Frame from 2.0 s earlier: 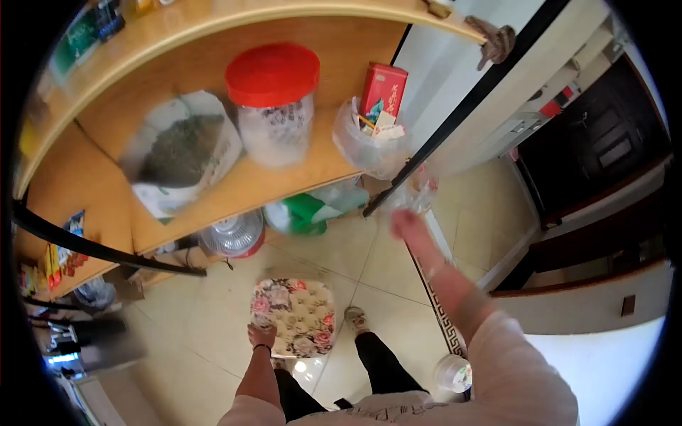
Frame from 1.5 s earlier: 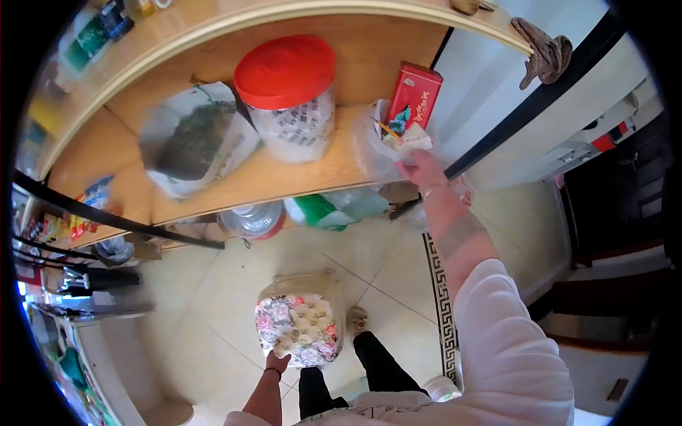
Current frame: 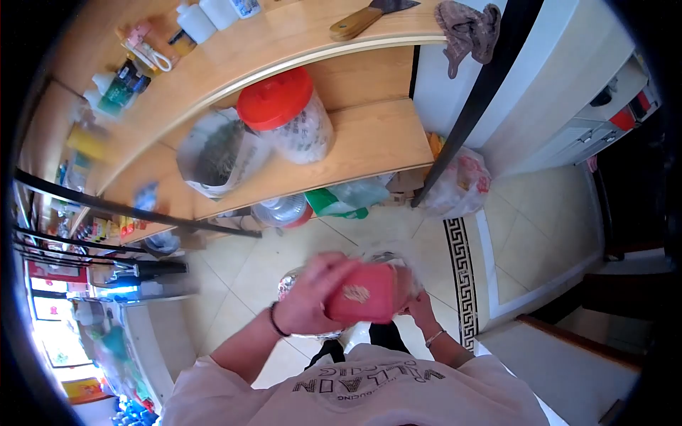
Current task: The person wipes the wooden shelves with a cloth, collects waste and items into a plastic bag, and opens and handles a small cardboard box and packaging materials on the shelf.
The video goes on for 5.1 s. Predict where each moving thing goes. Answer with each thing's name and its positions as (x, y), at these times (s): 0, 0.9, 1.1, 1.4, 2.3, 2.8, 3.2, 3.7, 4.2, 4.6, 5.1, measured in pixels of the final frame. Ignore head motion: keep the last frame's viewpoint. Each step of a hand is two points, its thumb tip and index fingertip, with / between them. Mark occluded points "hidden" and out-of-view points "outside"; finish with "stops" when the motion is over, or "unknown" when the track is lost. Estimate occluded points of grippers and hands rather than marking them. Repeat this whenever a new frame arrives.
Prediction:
small bin lined with a plastic bag: (394, 272) (405, 297) (404, 294) (399, 281) (248, 265) (88, 123) (121, 95) (121, 84) stops
red tin box: (362, 293) (346, 136) (338, 142) stops
left hand: (350, 312)/(357, 258) (353, 153)/(334, 119) (333, 203)/(323, 179) (214, 275)/(204, 263) (118, 278)/(106, 269) (126, 298)/(118, 289) (147, 318)/(140, 311) (78, 220)/(68, 224) (44, 179)/(43, 183) (45, 179)/(43, 182) (49, 179)/(49, 183)
right hand: (405, 297)/(407, 283) (424, 317)/(426, 305) (427, 308)/(427, 300) (424, 292)/(422, 286) (279, 261)/(277, 251) (95, 87)/(97, 99) (113, 62)/(128, 68) (233, 98)/(207, 69) (234, 96)/(214, 75) (238, 100)/(223, 74) (104, 146)/(123, 113)

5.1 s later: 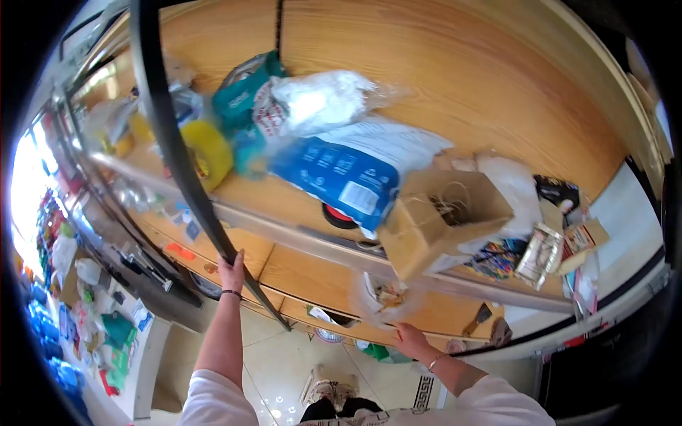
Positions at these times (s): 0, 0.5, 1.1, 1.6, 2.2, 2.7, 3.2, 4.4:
small cardboard box: (442, 218) (442, 218) (445, 262) (400, 333) (374, 352) (374, 358) (364, 357) (341, 346)
tangle of twine: (451, 202) (451, 202) (443, 254) (394, 308) (396, 347) (450, 337) (466, 330) (490, 337)
clear pouch with white contents: hidden hidden hidden hidden hidden (379, 350) (371, 352) (348, 347)
left hand: (241, 252)/(231, 247) (240, 256)/(228, 249) (409, 313)/(372, 246) (376, 352)/(338, 307) (355, 372)/(329, 341) (357, 383)/(333, 345) (357, 384)/(328, 348) (338, 380)/(311, 348)
right hand: (391, 342)/(397, 326) (470, 296)/(481, 268) (491, 297)/(504, 283) (452, 374)/(461, 354) (415, 365)/(418, 357) (465, 347)/(458, 348) (490, 334)/(482, 340) (498, 341)/(490, 347)

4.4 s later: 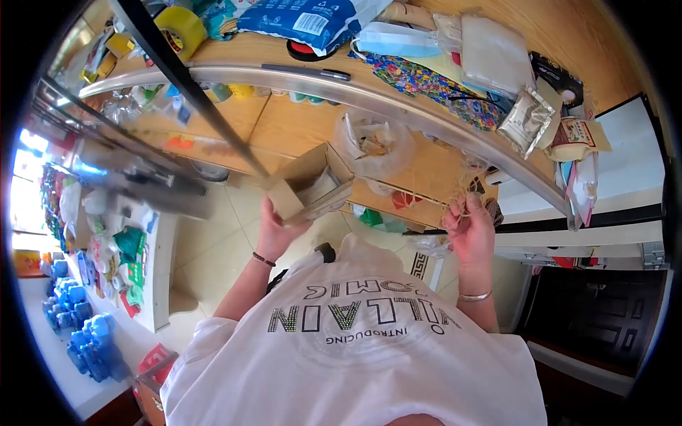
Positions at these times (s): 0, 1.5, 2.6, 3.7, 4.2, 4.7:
small cardboard box: (311, 184) (301, 184) (283, 201) (319, 210) (310, 217) (297, 209)
tangle of twine: (467, 192) (452, 236) (368, 142) (370, 136) stops
clear pouch with white contents: (320, 187) hidden (291, 203) hidden (319, 206) (364, 175)
left hand: (310, 223)/(283, 189) (296, 222)/(273, 190) (290, 242)/(253, 209) (313, 234)/(286, 195) (306, 241)/(279, 200) (296, 238)/(267, 201)
right hand: (475, 197)/(466, 202) (452, 236)/(448, 238) (380, 122)/(383, 115) (332, 204)/(327, 194) (342, 206)/(347, 204) (395, 167)/(397, 166)

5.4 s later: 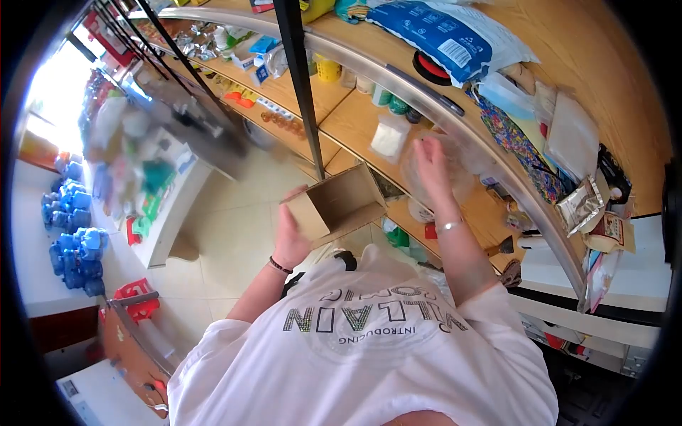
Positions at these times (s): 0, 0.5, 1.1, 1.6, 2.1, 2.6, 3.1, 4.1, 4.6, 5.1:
small cardboard box: (337, 204) (369, 207) (379, 196) (368, 159) (380, 185) (378, 208) (373, 233) (382, 248) (375, 251) (361, 253)
left hand: (325, 230)/(298, 194) (353, 237)/(332, 183) (346, 209)/(344, 186) (368, 187)/(374, 179) (346, 189)/(356, 177) (358, 218)/(365, 201) (374, 236)/(381, 179) (387, 246)/(409, 194) (395, 243)/(407, 211) (389, 236)/(389, 234)
right hand: (415, 146)/(419, 142) (397, 210)/(406, 186) (415, 206)/(424, 189) (374, 228)/(381, 202) (405, 224)/(435, 175) (401, 233)/(421, 186) (394, 252)/(412, 194) (397, 262)/(419, 202) (400, 257)/(408, 216) (395, 258)/(396, 244)

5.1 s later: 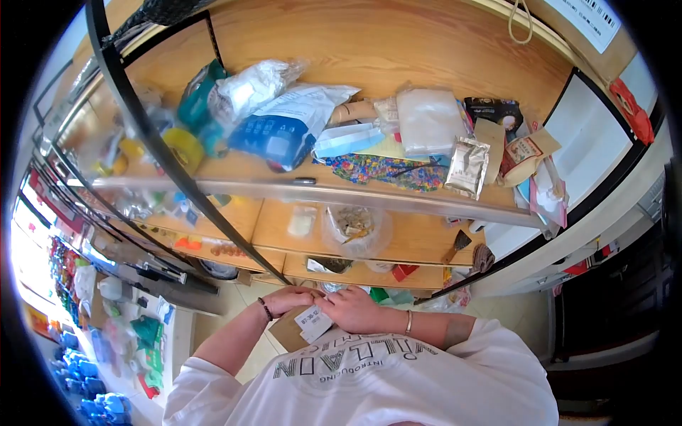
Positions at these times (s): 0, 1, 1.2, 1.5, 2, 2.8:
left hand: (316, 299)/(323, 298) (326, 309)/(334, 305) (326, 311)/(335, 306) (325, 305)/(332, 301) (323, 308)/(331, 302) (319, 309)/(326, 305)
right hand: (328, 312)/(323, 303) (337, 312)/(336, 307) (338, 316)/(339, 312) (332, 315)/(336, 310) (329, 317)/(332, 316) (326, 320)/(327, 318)

